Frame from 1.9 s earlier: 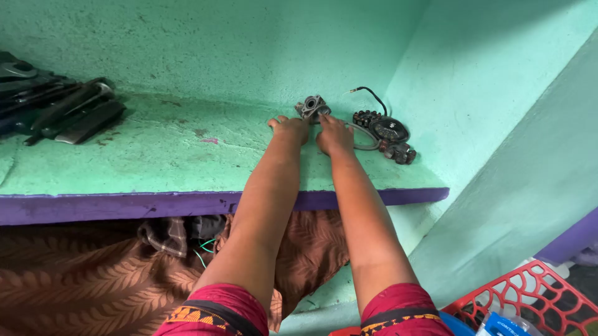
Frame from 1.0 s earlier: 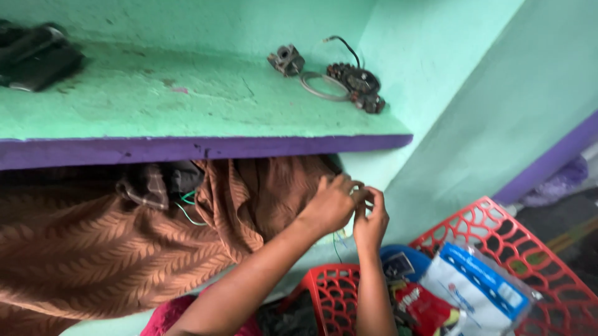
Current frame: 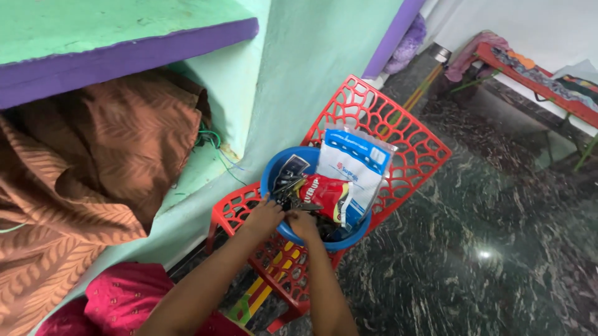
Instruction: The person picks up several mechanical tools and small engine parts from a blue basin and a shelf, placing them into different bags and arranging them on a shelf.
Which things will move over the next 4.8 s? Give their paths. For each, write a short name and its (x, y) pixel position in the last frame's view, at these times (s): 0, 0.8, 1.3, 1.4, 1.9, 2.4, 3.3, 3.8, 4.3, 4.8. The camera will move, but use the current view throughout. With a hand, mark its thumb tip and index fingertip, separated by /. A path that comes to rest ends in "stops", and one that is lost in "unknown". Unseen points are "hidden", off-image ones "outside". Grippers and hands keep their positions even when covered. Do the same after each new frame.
bunch of wrenches with a yellow screwdriver: (288, 198) (275, 197) (290, 195) (287, 195) (273, 196) (267, 199) (273, 199) (261, 185) (203, 157) outside
left hand: (275, 220)/(281, 215) (281, 197)/(282, 201) (283, 192)/(287, 201) (283, 191)/(289, 199) (271, 188)/(273, 190) (268, 188)/(270, 190) (269, 191)/(274, 187) (262, 183)/(267, 174) (212, 160)/(212, 141) (13, 86)/(3, 51)
right hand: (289, 217)/(287, 214) (281, 211)/(284, 206) (297, 201)/(293, 206) (288, 202)/(283, 204) (289, 198)/(287, 191) (276, 225)/(275, 209) (283, 193)/(278, 197) (268, 184)/(267, 181) (212, 165)/(211, 162) (10, 98)/(4, 98)

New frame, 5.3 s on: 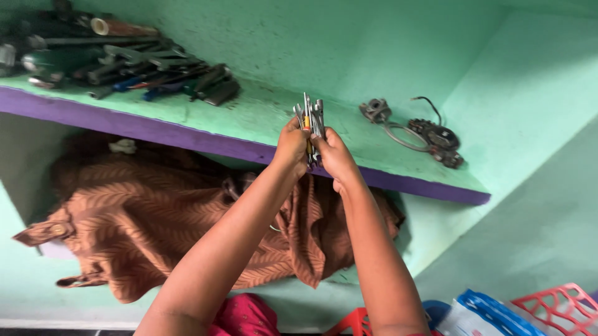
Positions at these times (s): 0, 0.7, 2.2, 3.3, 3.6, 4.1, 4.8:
bunch of wrenches with a yellow screwdriver: (310, 128) (234, 89) (189, 51) (193, 54) (195, 52) (189, 52) (180, 44)
left hand: (308, 130)/(313, 115) (233, 88)/(237, 78) (180, 62)/(177, 34) (188, 69)/(188, 66) (180, 55)/(182, 54) (166, 54)/(171, 53) (168, 51)/(169, 44)
right hand: (315, 136)/(309, 137) (235, 92)/(236, 101) (206, 35)/(195, 40) (212, 63)/(206, 53) (212, 60)/(208, 47) (209, 65)/(196, 51) (189, 48)/(181, 35)

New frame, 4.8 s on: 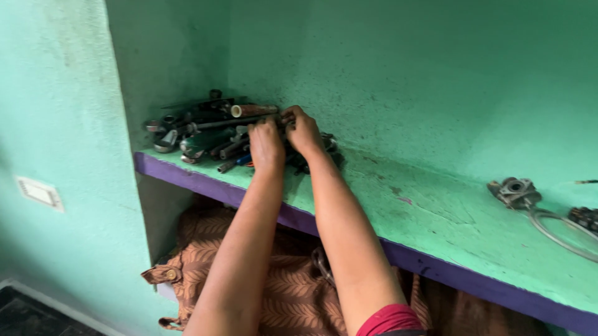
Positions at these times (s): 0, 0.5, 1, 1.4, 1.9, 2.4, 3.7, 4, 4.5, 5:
bunch of wrenches with a yellow screwdriver: (283, 123) (293, 128) (295, 130) (295, 130) (295, 130) (295, 130) hidden hidden hidden hidden
left hand: (272, 129)/(273, 123) (276, 129)/(276, 130) (279, 133)/(281, 130) (280, 137)/(282, 135) (310, 146)/(304, 143) (321, 177)/(321, 159) outside outside outside outside
right hand: (291, 124)/(285, 113) (307, 143)/(300, 132) (322, 155)/(308, 144) (314, 155)/(302, 145) (336, 162)/(334, 153) (325, 171)/(327, 149) outside outside outside outside

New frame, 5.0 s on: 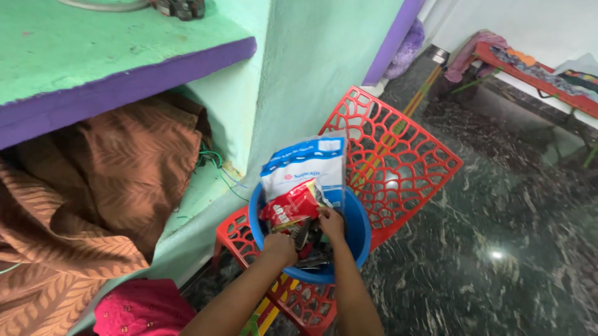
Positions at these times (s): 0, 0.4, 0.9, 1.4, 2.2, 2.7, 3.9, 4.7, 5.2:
finned metal regulator: hidden (301, 234) (294, 230) (292, 223) (290, 212) (275, 190) outside outside outside
left hand: (289, 254)/(287, 251) (300, 217)/(289, 214) (294, 226)/(291, 214) (294, 221)/(292, 212) (290, 211)/(283, 203) (267, 192)/(270, 191) outside outside unknown
right hand: (319, 214)/(317, 208) (305, 225)/(315, 223) (292, 220)/(297, 217) (286, 233)/(288, 220) (288, 218)/(287, 220) (293, 211)/(289, 212) (30, 90)/(15, 63) outside outside

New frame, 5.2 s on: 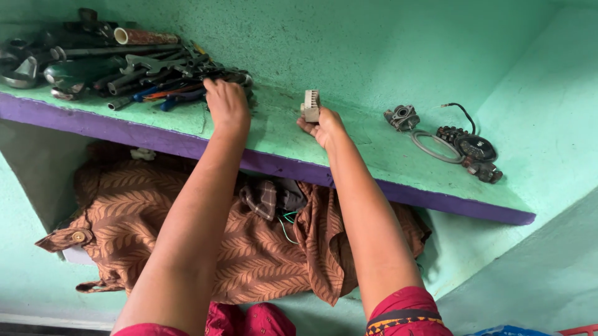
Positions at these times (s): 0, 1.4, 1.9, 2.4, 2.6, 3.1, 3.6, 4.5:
finned metal regulator: (311, 105) (375, 128) (373, 116) stops
left hand: (231, 97)/(231, 95) (382, 161)/(377, 150) (383, 157)/(380, 146) (402, 170)/(400, 164) (406, 169)/(400, 161) (398, 168)/(395, 157) (399, 172)/(391, 159) (382, 179)/(385, 164)
right hand: (317, 105)/(304, 107) (378, 147)/(376, 137) (386, 154)/(383, 143) (408, 172)/(404, 159) (413, 172)/(410, 162) (406, 163)/(402, 159) (401, 156)/(403, 154) (394, 155)/(401, 138)

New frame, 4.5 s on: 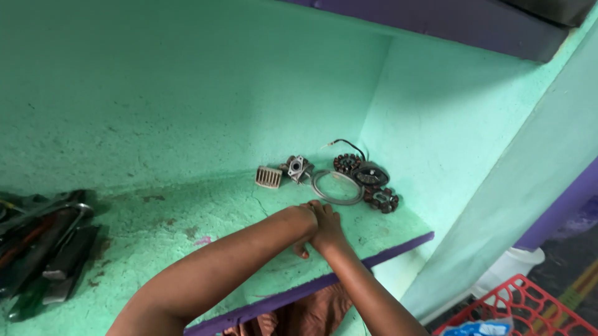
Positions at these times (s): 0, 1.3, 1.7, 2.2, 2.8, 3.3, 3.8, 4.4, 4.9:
black module with green connector: hidden hidden hidden outside outside outside outside outside (406, 326)
left hand: (302, 255)/(299, 231) (271, 202)/(260, 186) (312, 216)/(306, 197) outside outside outside outside outside (384, 309)/(355, 262)
right hand: (303, 227)/(302, 206) (308, 219)/(327, 207) (324, 212)/(324, 201) outside outside outside outside outside (384, 313)/(399, 276)

